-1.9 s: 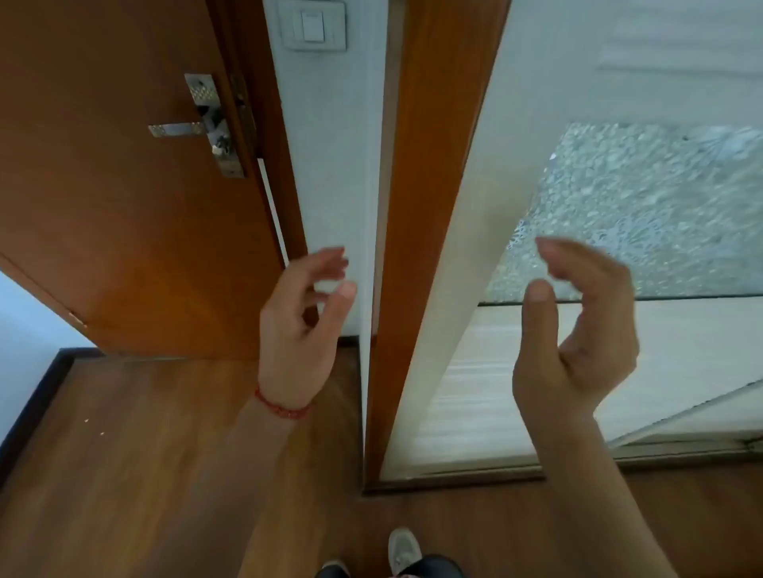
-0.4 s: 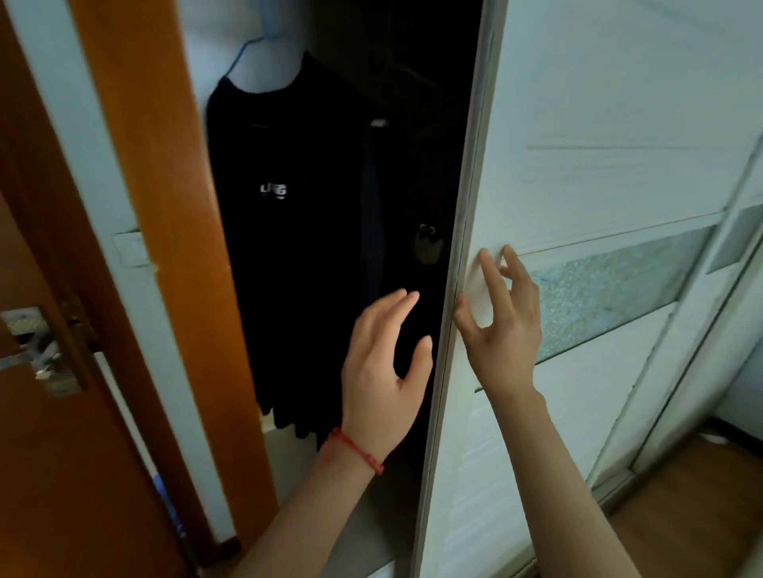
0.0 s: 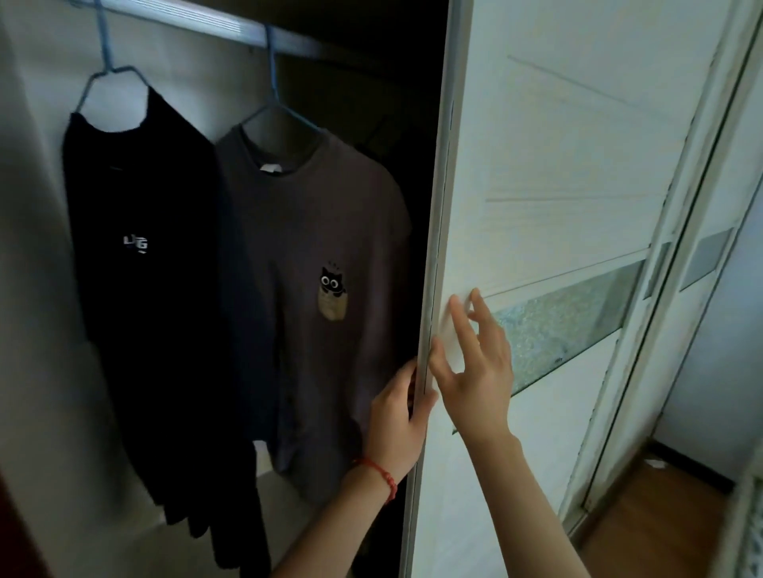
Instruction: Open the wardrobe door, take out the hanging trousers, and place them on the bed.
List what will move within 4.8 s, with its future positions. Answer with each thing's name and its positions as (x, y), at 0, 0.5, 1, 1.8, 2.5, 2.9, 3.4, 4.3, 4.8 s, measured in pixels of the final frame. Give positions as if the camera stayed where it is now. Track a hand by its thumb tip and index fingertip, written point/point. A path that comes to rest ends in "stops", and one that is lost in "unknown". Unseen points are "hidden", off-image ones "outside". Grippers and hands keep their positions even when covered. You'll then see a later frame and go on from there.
white sliding wardrobe door: (554, 328) (601, 303) (626, 292) (627, 272) stops
black trousers on purple hanger: hidden (429, 226) (429, 226) (440, 279) (423, 254) (419, 253) (419, 242) (500, 314) (693, 455)
navy trousers on purple hanger: hidden (468, 300) (468, 300) (468, 300) (452, 271) (456, 249) (476, 259) (616, 362) outside
left hand: (434, 386)/(420, 352) (466, 271)/(458, 248) (464, 159)/(437, 140) (435, 142)/(411, 139) (416, 134)/(407, 133) (420, 130)/(412, 132) (434, 97)/(422, 100) (528, 184)/(536, 191) (735, 285)/outside
right hand: (436, 333)/(451, 295) (512, 309)/(527, 274) (550, 294)/(562, 263) (554, 219)/(562, 188) (461, 165)/(465, 170) (484, 129)/(485, 144) (500, 153)/(496, 170) (688, 235)/(675, 251) outside

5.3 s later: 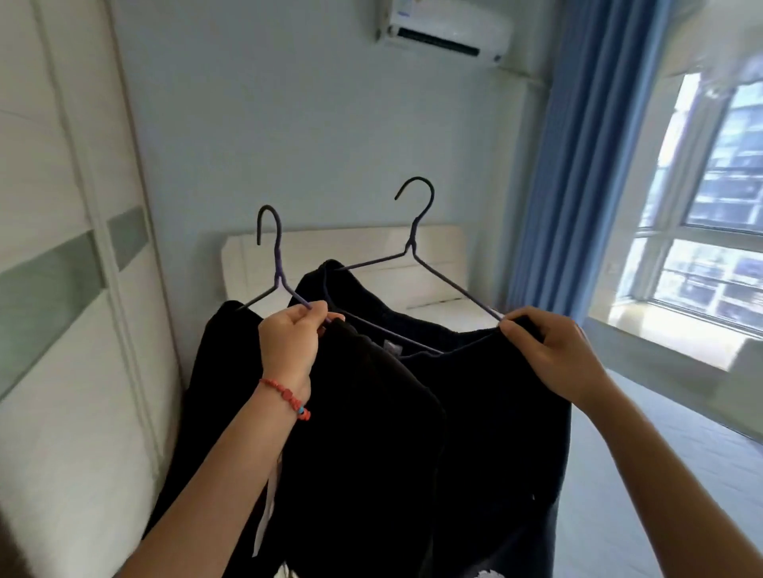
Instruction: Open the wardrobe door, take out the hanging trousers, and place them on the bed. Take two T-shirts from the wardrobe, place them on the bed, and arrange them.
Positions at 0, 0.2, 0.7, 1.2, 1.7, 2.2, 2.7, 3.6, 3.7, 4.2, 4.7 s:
black trousers on purple hanger: (334, 465) (399, 485) outside outside outside hidden hidden hidden hidden hidden hidden
navy trousers on purple hanger: (501, 459) (577, 525) outside outside outside stops
left hand: (325, 300)/(339, 312) (405, 325)/(420, 338) (490, 497)/(500, 509) (457, 575)/(451, 568) outside outside outside unknown
right hand: (499, 322)/(495, 331) (549, 386)/(545, 395) outside outside (298, 553)/(300, 540) (2, 427)/outside outside unknown

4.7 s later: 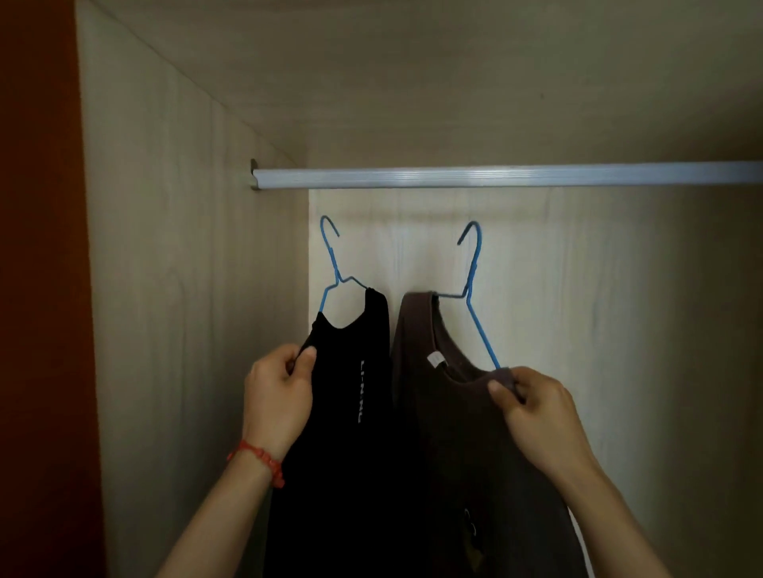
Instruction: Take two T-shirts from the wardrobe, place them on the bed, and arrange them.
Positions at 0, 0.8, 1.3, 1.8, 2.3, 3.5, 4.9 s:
black T-shirt on blue hanger: (334, 465) outside outside hidden hidden hidden hidden
grey cat-print T-shirt on blue hanger: (471, 477) outside outside outside outside hidden hidden
left hand: (307, 345)/(296, 380) outside unknown
right hand: (489, 381)/(485, 385) (454, 504)/(461, 520) outside outside unknown

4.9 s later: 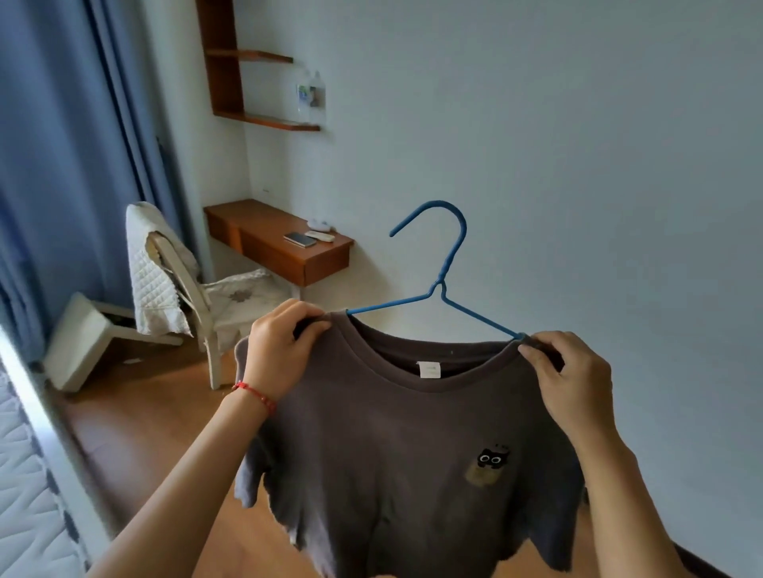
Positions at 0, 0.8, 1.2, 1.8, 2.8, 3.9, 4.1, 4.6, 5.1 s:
grey cat-print T-shirt on blue hanger: (405, 483) (320, 365) (190, 315) (125, 271) outside outside outside outside outside
left hand: (320, 321)/(325, 317) (209, 279)/(211, 272) (57, 247)/(59, 242) outside outside outside outside outside outside
right hand: (523, 349)/(528, 342) (348, 250)/(345, 243) (212, 218)/(210, 216) (126, 198)/(129, 199) outside outside outside outside outside

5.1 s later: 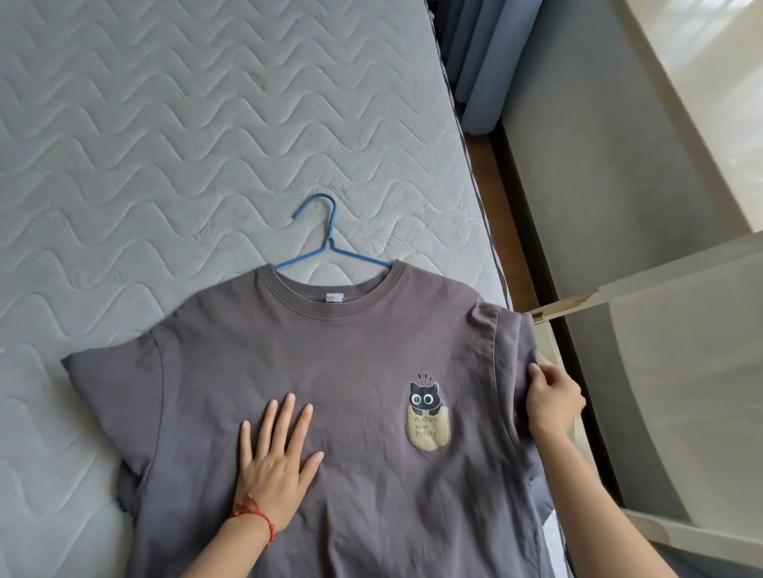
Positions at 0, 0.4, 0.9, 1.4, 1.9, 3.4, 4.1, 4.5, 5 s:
grey cat-print T-shirt on blue hanger: (340, 453) (341, 459) (341, 459) (351, 452) (354, 453) (341, 463) (348, 488) (343, 498) (348, 551)
left hand: (319, 437)/(308, 392) (317, 438)/(305, 392) (227, 411)/(211, 386) (158, 383)/(173, 393) (200, 390)/(184, 388) outside outside outside outside
right hand: (535, 364)/(526, 368) (526, 368)/(551, 349) (356, 397)/(366, 368) (355, 396)/(366, 367) (354, 397)/(367, 367) (359, 398)/(367, 363) (496, 570)/(522, 533) outside outside/(542, 567)

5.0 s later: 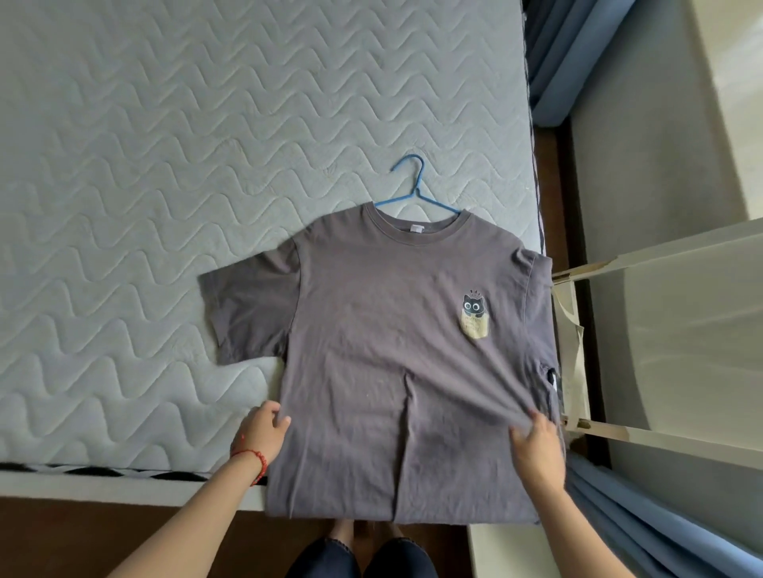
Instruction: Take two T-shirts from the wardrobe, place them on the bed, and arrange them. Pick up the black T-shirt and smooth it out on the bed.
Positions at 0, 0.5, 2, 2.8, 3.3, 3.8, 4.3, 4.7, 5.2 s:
grey cat-print T-shirt on blue hanger: (411, 369) (395, 383) hidden hidden hidden hidden hidden hidden hidden
left hand: (286, 413)/(280, 408) (190, 525)/(194, 513) outside outside outside outside outside outside unknown
right hand: (511, 426)/(530, 408) (392, 455)/(400, 426) outside outside outside outside outside outside unknown

